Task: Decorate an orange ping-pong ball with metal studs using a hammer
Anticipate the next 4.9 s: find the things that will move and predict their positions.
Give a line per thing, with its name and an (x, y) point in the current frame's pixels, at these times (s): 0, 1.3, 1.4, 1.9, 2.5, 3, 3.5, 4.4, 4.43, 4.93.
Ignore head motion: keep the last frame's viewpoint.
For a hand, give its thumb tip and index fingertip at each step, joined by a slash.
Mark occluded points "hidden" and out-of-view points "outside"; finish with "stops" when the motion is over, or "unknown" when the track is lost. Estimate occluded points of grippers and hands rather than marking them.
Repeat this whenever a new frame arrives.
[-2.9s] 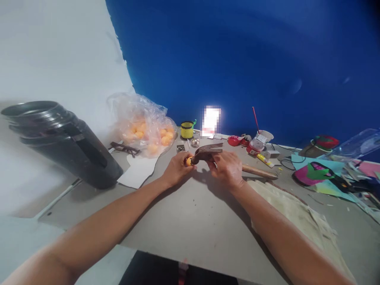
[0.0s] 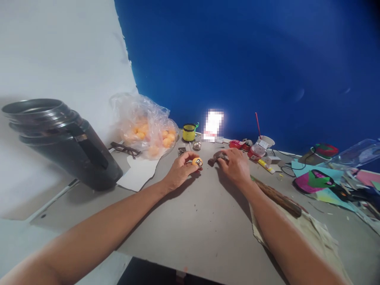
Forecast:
orange studded ping-pong ball: (197, 162) (201, 168) (200, 169) (200, 170) (200, 172) stops
left hand: (200, 165)/(198, 159) (202, 168)/(200, 160) (202, 170)/(201, 160) (201, 169)/(202, 161) (202, 176)/(206, 164) (202, 177)/(205, 161) (201, 174)/(206, 163) (204, 174)/(204, 164) (204, 174)/(204, 164) (200, 175)/(204, 175)
right hand: (219, 161)/(219, 155) (199, 175)/(196, 166) (199, 176)/(195, 166) (198, 176)/(195, 167) (197, 180)/(195, 169) (197, 180)/(193, 167) (198, 180)/(193, 167) (199, 180)/(196, 169) (200, 180)/(196, 169) (211, 151)/(212, 155)

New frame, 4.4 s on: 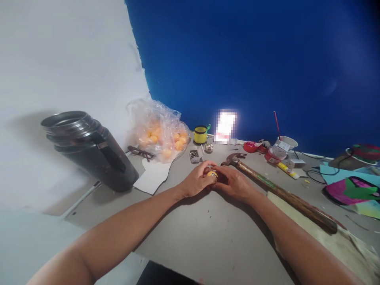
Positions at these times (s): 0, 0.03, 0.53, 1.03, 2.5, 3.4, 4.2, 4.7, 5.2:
orange studded ping-pong ball: (212, 175) (212, 175) (211, 178) (211, 177) (212, 176) (204, 173) (205, 172) (207, 166) (209, 165)
left hand: (218, 179)/(217, 167) (217, 179)/(217, 167) (213, 179)/(217, 179) (214, 181)/(214, 183) (217, 179)/(213, 181) (214, 168)/(207, 173) (210, 163)/(208, 170) (215, 170)/(214, 161) (215, 169)/(214, 160)
right hand: (212, 185)/(209, 172) (212, 184)/(209, 172) (224, 154)/(225, 158) (196, 153)/(194, 149) unknown

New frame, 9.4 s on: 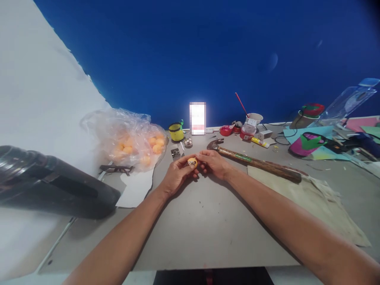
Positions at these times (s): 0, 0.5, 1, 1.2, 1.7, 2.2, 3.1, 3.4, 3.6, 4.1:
claw hammer with wooden handle: (253, 162) (253, 162) (253, 162) (253, 162) (253, 162) (253, 162) (248, 161) (239, 157) stops
left hand: (198, 165)/(198, 156) (191, 163)/(196, 157) (195, 163)/(192, 158) stops
right hand: (193, 156)/(198, 162) (194, 157)/(200, 163) (194, 160)/(196, 160) (192, 160)/(193, 160) (190, 161)/(189, 157) (192, 159)/(192, 155) (214, 152)/(218, 149) (211, 153)/(210, 148) (212, 156)/(213, 148) (211, 157)/(210, 151)

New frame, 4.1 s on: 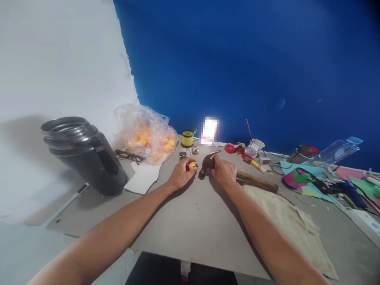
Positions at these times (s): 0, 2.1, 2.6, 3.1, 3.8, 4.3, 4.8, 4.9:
claw hammer with wooden handle: (239, 175) hidden hidden (236, 159) (247, 172) (247, 184) stops

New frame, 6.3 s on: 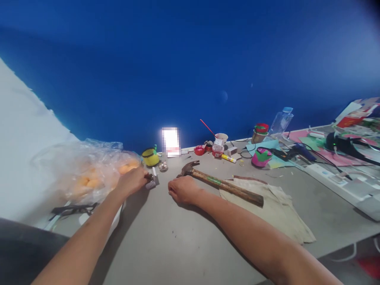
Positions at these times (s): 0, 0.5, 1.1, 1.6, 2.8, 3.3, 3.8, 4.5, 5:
right hand: (170, 194)/(173, 193) (169, 193)/(171, 192) (170, 193)/(171, 193) (172, 186)/(168, 186) (171, 181)/(173, 178) (170, 183)/(173, 180) (169, 186)/(172, 184) (166, 190)/(170, 188) (166, 192)/(170, 189)

